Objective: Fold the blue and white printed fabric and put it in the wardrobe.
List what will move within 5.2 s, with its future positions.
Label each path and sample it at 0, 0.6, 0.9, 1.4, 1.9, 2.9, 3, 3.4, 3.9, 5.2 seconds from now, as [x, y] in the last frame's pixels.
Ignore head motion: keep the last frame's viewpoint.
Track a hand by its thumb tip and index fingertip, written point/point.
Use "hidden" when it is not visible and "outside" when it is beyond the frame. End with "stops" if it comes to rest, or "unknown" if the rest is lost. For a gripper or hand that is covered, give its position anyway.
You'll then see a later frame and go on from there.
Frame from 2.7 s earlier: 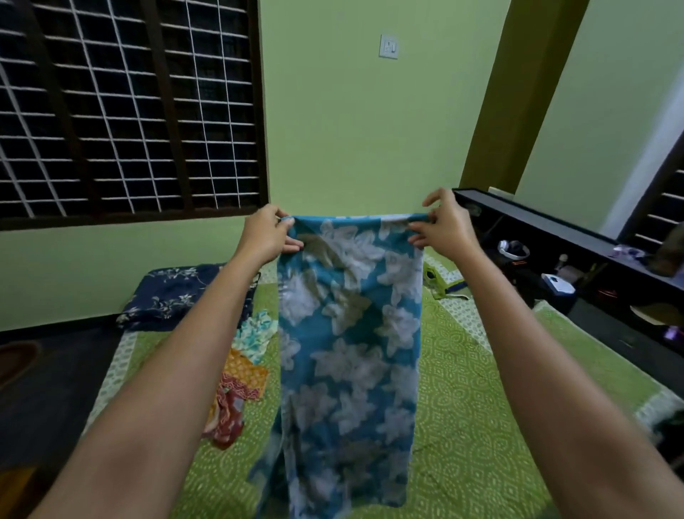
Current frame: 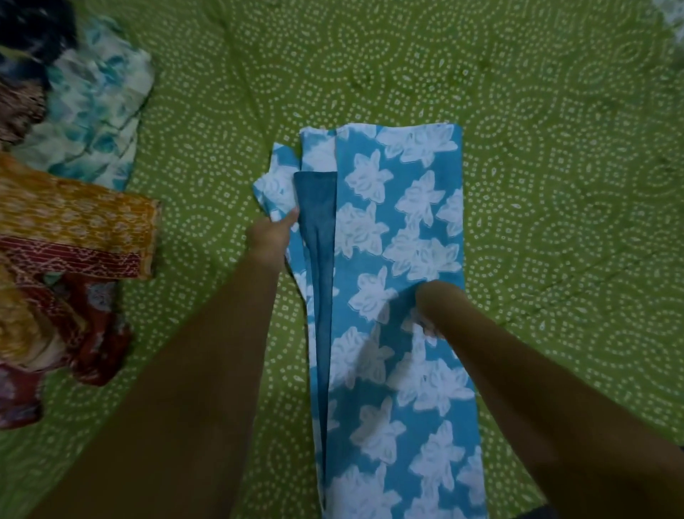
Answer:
blue and white floral fabric: [393, 316] [378, 314] [374, 324] [358, 335] [354, 335] [362, 331] [365, 331] [367, 330] [364, 336] [372, 332]
left hand: [298, 207]/[291, 222] [162, 308]/[157, 320] [176, 324]/[146, 297] [153, 279]/[135, 288] [149, 282]/[169, 243] [168, 318]/[155, 313] [159, 350]/[143, 347] [164, 371]/[139, 343] [171, 339]/[162, 341] [125, 376]/[132, 386]
right hand: [425, 314]/[427, 310] [394, 329]/[396, 321] [291, 330]/[294, 317] [254, 335]/[264, 295] [197, 320]/[244, 268] [225, 285]/[224, 274] [225, 303]/[209, 277] [224, 379]/[192, 348] [260, 371]/[269, 328] [266, 369]/[250, 346]

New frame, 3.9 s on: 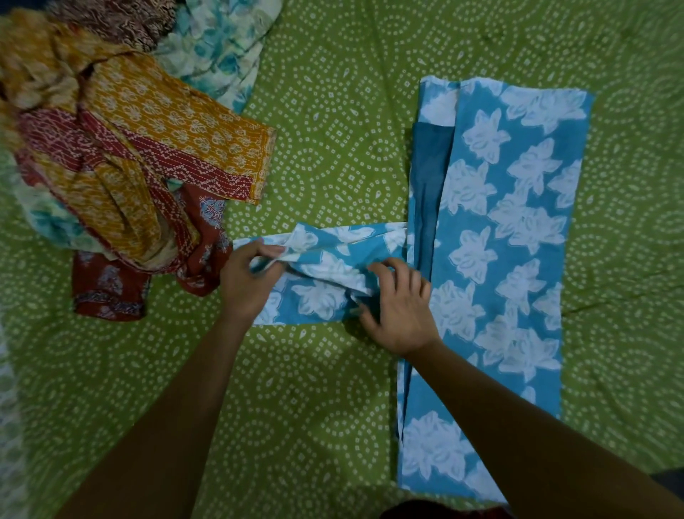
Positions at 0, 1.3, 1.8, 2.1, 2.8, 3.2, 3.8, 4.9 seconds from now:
blue and white floral fabric: [481, 284] [481, 284] [480, 283] [502, 287] [487, 287] [487, 285] [478, 284] [484, 265]
left hand: [281, 260]/[277, 259] [232, 289]/[232, 301] [258, 277]/[240, 286] [369, 245]/[344, 217] [466, 327]/[440, 277] [471, 326]/[448, 276] [401, 363]/[446, 349] [419, 335]/[421, 343]
right hand: [362, 305]/[376, 265] [362, 306]/[352, 281] [344, 298]/[349, 286] [441, 255]/[414, 262] [550, 321]/[544, 319] [553, 300]/[540, 302] [557, 400]/[517, 373] [540, 354]/[525, 371]

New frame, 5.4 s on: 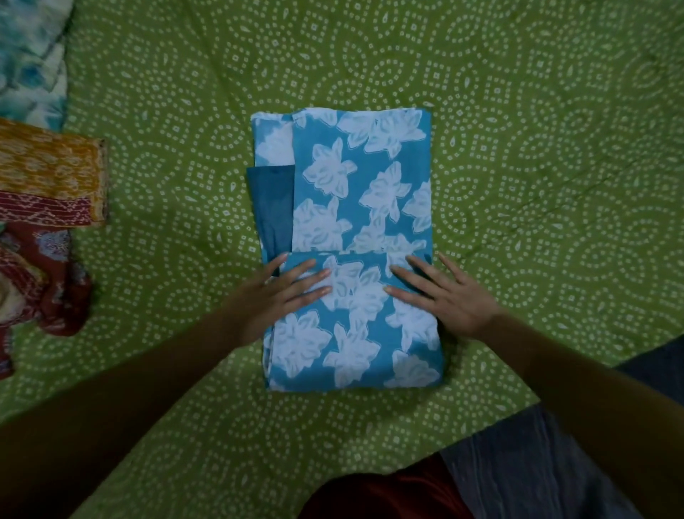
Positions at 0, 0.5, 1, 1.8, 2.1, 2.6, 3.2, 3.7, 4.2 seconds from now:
blue and white floral fabric: [348, 255] [349, 186] [348, 177] [362, 153] outside hidden hidden hidden hidden
left hand: [282, 293]/[324, 277] [283, 217]/[289, 218] [341, 168]/[334, 133] [287, 204]/[238, 175] [359, 247]/[330, 258] unknown
right hand: [434, 294]/[391, 280] [414, 229]/[410, 236] [360, 175]/[371, 140] [402, 129]/[395, 129] unknown

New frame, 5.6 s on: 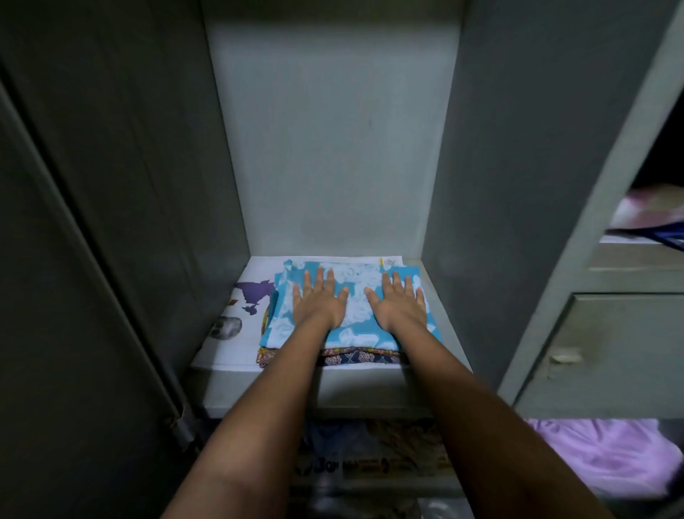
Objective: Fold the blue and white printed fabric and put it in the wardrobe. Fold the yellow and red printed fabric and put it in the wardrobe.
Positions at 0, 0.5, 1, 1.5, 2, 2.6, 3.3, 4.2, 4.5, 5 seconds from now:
blue and white floral fabric: [355, 305] [362, 367] [362, 367] [362, 367] hidden hidden hidden hidden hidden hidden
left hand: [343, 288]/[325, 270] [354, 334]/[336, 316] outside/[600, 510] unknown
right hand: [371, 290]/[391, 273] [455, 351]/[469, 340] outside unknown

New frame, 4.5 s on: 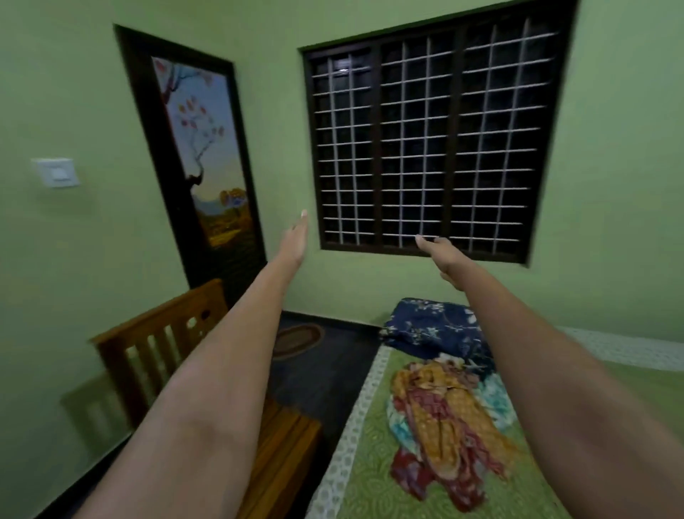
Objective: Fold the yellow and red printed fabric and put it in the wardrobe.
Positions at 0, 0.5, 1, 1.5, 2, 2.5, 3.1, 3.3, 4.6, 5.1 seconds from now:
yellow and red printed fabric: [444, 417] [444, 417] [444, 417] [439, 411] [453, 398] [460, 355] [495, 369] [470, 334] [464, 340] [456, 328]
left hand: [306, 209]/[303, 224] [381, 248]/[378, 255] [417, 400]/[415, 398] [422, 429]/[423, 413] [443, 367]/[446, 367] [457, 252]/[457, 264] [484, 235]/[497, 236] [486, 196]/[496, 195] [392, 286]/[401, 291] [379, 227]/[384, 236]
right hand: [414, 234]/[433, 240] [461, 285]/[475, 297] [456, 427]/[458, 427] [443, 423]/[445, 427] [452, 363]/[452, 362] [485, 259]/[476, 260] [484, 306]/[495, 290] [466, 302]/[470, 310] [558, 275]/[536, 293] [567, 264]/[561, 278]

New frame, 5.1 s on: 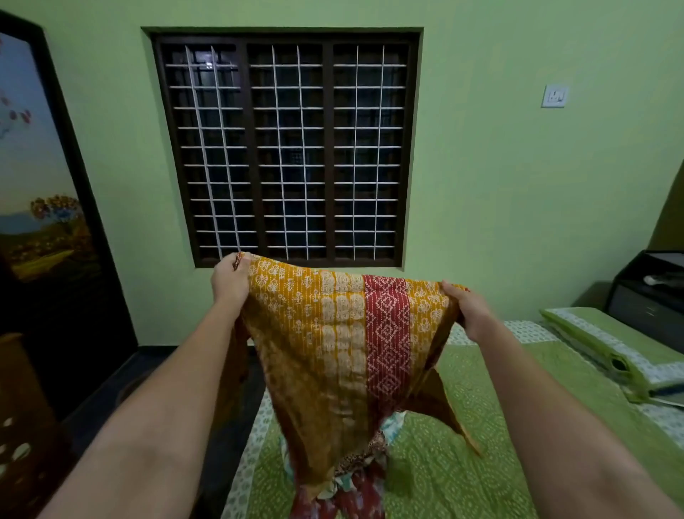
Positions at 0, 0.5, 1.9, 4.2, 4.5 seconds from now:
yellow and red printed fabric: [342, 358] [346, 394] [357, 416] [416, 304] [402, 305]
left hand: [244, 253]/[252, 262] [260, 278]/[243, 288] [270, 321]/[259, 334] [390, 191]/[398, 177] [371, 191]/[370, 189]
right hand: [436, 281]/[432, 293] [434, 283]/[432, 296] [448, 328]/[461, 347] unknown

